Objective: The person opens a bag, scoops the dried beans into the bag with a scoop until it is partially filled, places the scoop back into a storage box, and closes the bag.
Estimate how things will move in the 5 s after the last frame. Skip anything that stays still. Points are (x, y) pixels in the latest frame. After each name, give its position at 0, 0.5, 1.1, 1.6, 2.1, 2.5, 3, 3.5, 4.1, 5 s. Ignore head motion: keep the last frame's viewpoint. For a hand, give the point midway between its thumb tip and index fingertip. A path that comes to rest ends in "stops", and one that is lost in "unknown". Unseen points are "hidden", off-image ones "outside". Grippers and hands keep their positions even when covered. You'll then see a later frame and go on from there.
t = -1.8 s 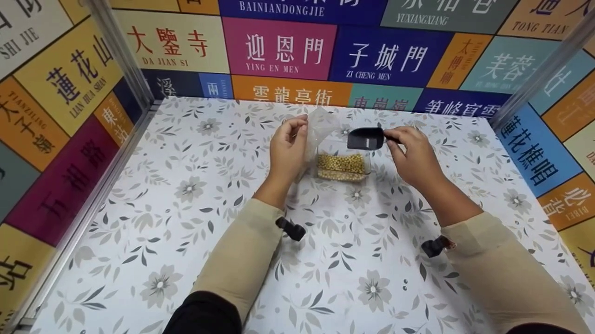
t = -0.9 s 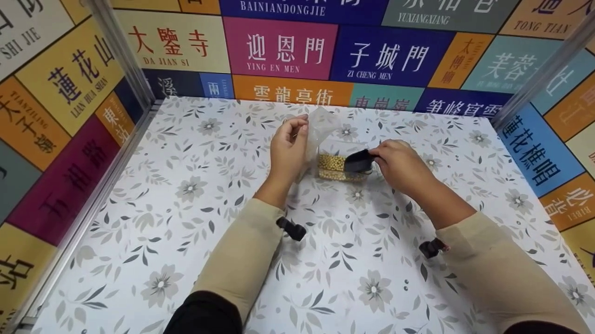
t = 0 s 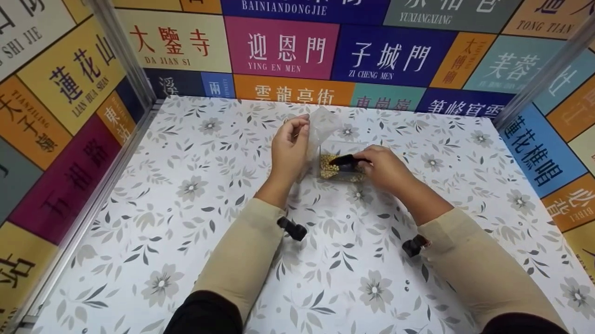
black plastic scoop: (345, 163) (341, 163) (340, 161) (351, 154) (363, 133) (361, 116) (351, 111) (354, 112) (367, 132) (360, 153)
right hand: (362, 156) (358, 157) (361, 154) (373, 149) (387, 128) (388, 110) (373, 103) (377, 106) (389, 125) (376, 144)

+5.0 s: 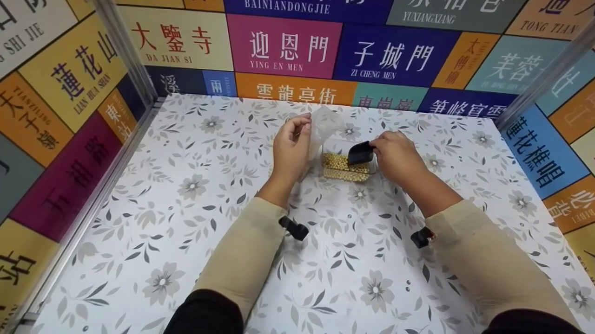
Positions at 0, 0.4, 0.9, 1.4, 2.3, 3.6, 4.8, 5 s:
black plastic scoop: (362, 153) (356, 155) (341, 156) (340, 155) (349, 147) (356, 115) (375, 134) (369, 152)
right hand: (378, 144) (373, 145) (361, 149) (360, 147) (371, 143) (381, 109) (400, 130) (392, 144)

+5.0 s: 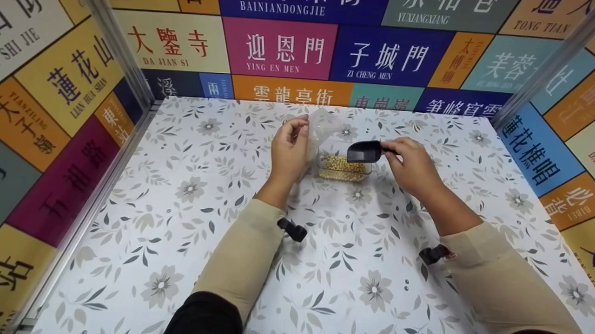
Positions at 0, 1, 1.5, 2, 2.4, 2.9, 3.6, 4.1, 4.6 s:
black plastic scoop: (365, 152) (350, 165) (338, 166) (334, 166) (336, 163) (344, 154) (363, 125) (357, 111) (362, 111)
right hand: (389, 144) (368, 156) (356, 159) (354, 158) (359, 156) (368, 148) (390, 119) (381, 103) (386, 103)

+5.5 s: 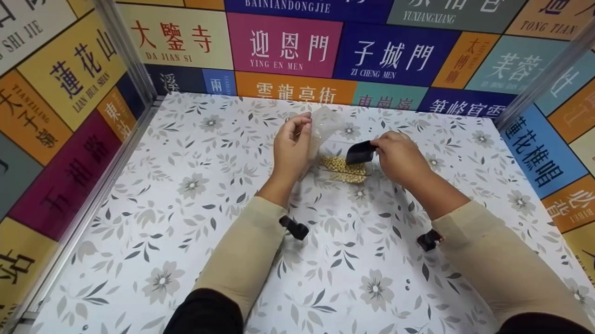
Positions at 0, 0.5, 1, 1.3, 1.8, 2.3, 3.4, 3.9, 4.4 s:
black plastic scoop: (362, 152) (356, 157) (339, 157) (337, 157) (338, 155) (348, 147) (356, 113) (356, 114) (369, 126)
right hand: (380, 142) (373, 145) (357, 149) (356, 149) (360, 149) (371, 142) (380, 104) (382, 107) (394, 123)

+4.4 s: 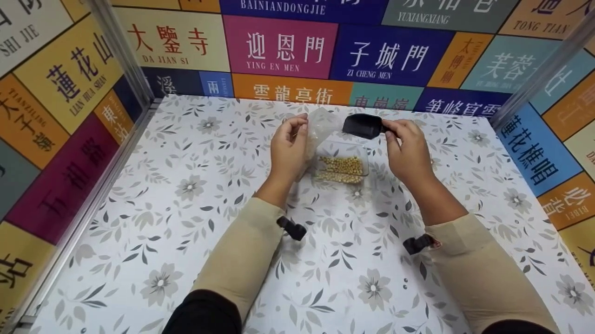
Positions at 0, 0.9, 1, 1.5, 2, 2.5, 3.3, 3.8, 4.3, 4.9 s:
translucent plastic zip bag: (314, 138) (315, 138) (315, 138) (315, 139) (314, 140) (317, 145) (305, 152) (304, 156) (301, 162) (293, 170)
black plastic scoop: (364, 126) (340, 167) (339, 167) (370, 166) stops
left hand: (313, 121) (313, 121) (313, 121) (312, 121) (314, 121) (321, 124) (300, 112) (303, 113) (289, 129) (278, 137)
right hand: (390, 123) (360, 159) (360, 159) (347, 142) (329, 130) (328, 132) (325, 142) stops

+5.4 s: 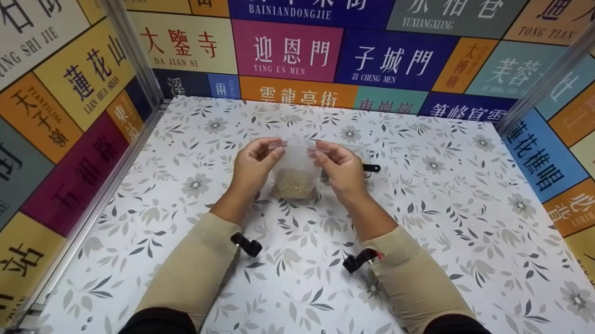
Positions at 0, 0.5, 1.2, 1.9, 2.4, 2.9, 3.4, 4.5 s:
left hand: (288, 140) (286, 140) (286, 142) (289, 143) (295, 146) stops

